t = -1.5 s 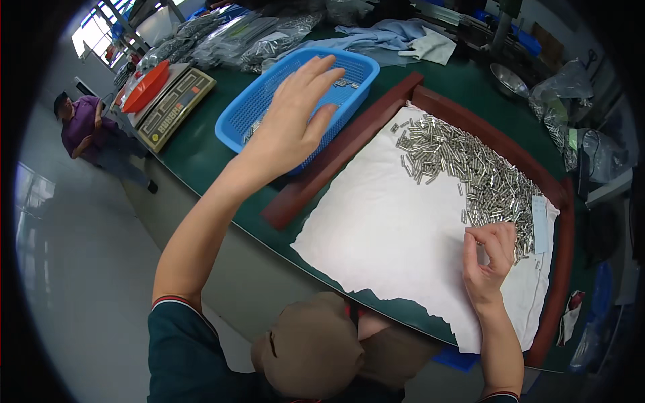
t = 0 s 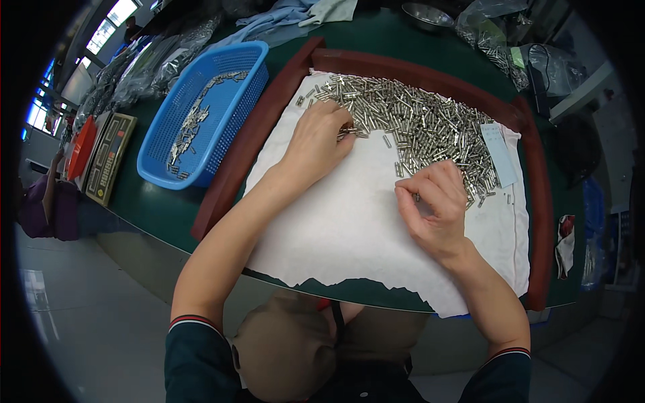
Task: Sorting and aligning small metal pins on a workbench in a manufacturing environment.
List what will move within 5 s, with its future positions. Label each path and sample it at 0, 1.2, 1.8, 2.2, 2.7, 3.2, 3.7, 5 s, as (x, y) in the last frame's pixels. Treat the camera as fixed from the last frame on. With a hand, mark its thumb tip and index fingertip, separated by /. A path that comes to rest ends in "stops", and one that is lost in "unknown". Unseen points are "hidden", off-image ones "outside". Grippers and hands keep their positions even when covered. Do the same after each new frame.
small bunch of silver metal pins: (347, 132) (369, 195) (369, 196) (370, 205) (370, 209) (371, 211) (371, 217) (374, 201)
left hand: (347, 137)/(343, 125) (355, 202)/(357, 187) (350, 198)/(348, 193) (348, 200)/(356, 192) (350, 204)/(354, 198) (351, 204)/(352, 198) (352, 209)/(354, 205) (342, 167)/(342, 161)
right hand: (402, 190)/(401, 189) (383, 183)/(379, 179) (387, 206)/(387, 201) (393, 202)/(382, 197) (390, 205)/(384, 200) (388, 205)/(385, 202) (389, 211)/(387, 208) (349, 251)/(379, 173)

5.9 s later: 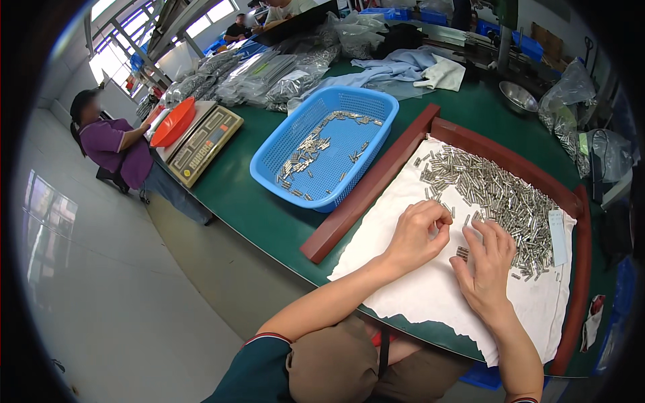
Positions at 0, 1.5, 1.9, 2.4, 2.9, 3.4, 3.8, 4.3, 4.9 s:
right hand: (446, 266)/(467, 229) (461, 251)/(464, 242) (461, 240)/(463, 233) (454, 249)/(458, 243) (450, 258)/(455, 254) (452, 263)/(456, 257) (452, 267)/(456, 258) (454, 268)/(457, 259) (449, 268)/(452, 257)

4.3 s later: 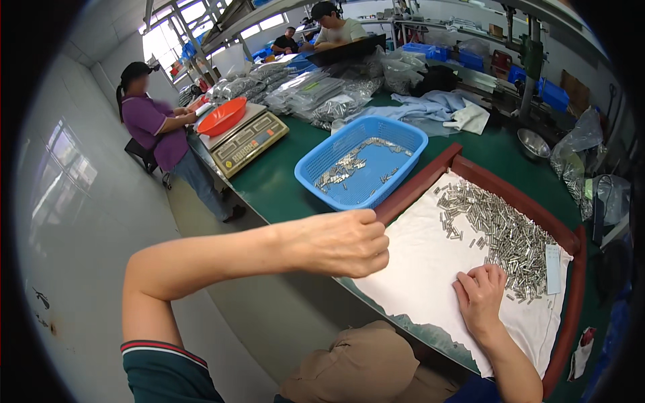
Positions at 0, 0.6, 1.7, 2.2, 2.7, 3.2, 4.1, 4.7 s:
left hand: (364, 258)/(370, 251) (493, 255)/(494, 249) (453, 270)/(462, 266) (450, 287)/(461, 275) (444, 279)/(457, 274) (444, 281)/(456, 275) (442, 293)/(449, 287) (444, 290)/(450, 285)
right hand: (456, 284)/(460, 276) (451, 284)/(455, 274) (458, 281)/(462, 273) (459, 293)/(463, 282) (469, 293)/(471, 292) (467, 293)/(468, 291) (470, 293)/(469, 289) (472, 288)/(472, 285)

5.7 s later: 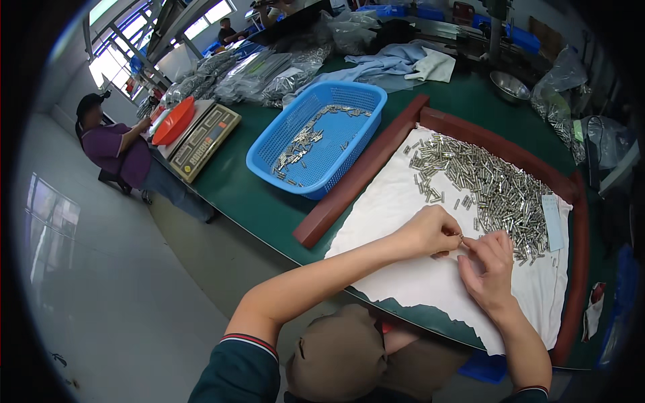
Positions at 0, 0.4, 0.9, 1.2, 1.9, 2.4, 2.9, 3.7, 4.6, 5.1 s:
small bunch of silver metal pins: (462, 242) (480, 237) (478, 236) (478, 237) (480, 245) (483, 246) (479, 245) (486, 240) (469, 238) (473, 241)
left hand: (450, 243)/(450, 241) (477, 231)/(478, 240) (474, 235)/(478, 244) (473, 235)/(479, 246) (477, 238)/(481, 251) (475, 235)/(482, 248) (472, 226)/(485, 241) (471, 237)/(483, 236) (473, 249)/(490, 238) (468, 249)/(489, 237)
right hand: (463, 258)/(465, 246) (476, 249)/(482, 231) (478, 249)/(482, 237) (477, 250)/(481, 237) (471, 254)/(475, 234) (473, 254)/(478, 239) (472, 257)/(478, 239) (487, 251)/(488, 236) (463, 259)/(473, 243) (465, 256)/(476, 245)

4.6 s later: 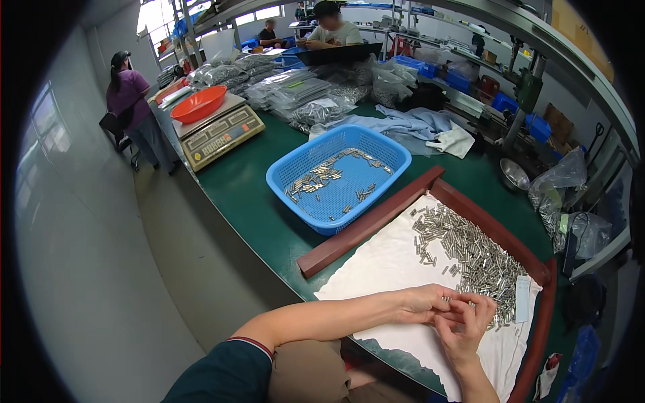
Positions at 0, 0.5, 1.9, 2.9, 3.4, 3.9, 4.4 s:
small bunch of silver metal pins: (448, 301) (452, 305) (470, 304) (466, 302) (462, 306) stops
left hand: (450, 311)/(465, 305) (446, 311)/(465, 304) (452, 296)/(460, 292) (439, 278)/(447, 280) (333, 164)/(335, 170) (325, 161)/(327, 163) (337, 160)/(348, 154)
right hand: (439, 318)/(452, 306) (442, 316)/(454, 308) (460, 317)/(468, 300) (460, 308)/(464, 296) (455, 308)/(457, 298) stops

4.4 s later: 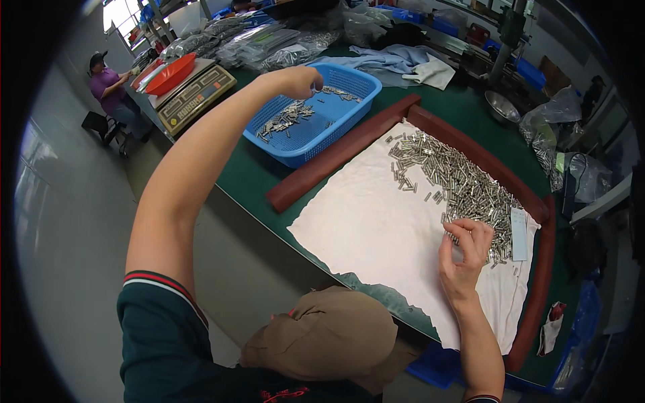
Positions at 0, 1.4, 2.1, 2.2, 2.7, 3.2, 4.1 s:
left hand: (305, 96)/(317, 90) (370, 136)/(368, 133) (369, 136)/(370, 133) stops
right hand: (445, 240)/(445, 229) (425, 225)/(428, 221) (424, 227)/(426, 224) (423, 228)/(425, 224) stops

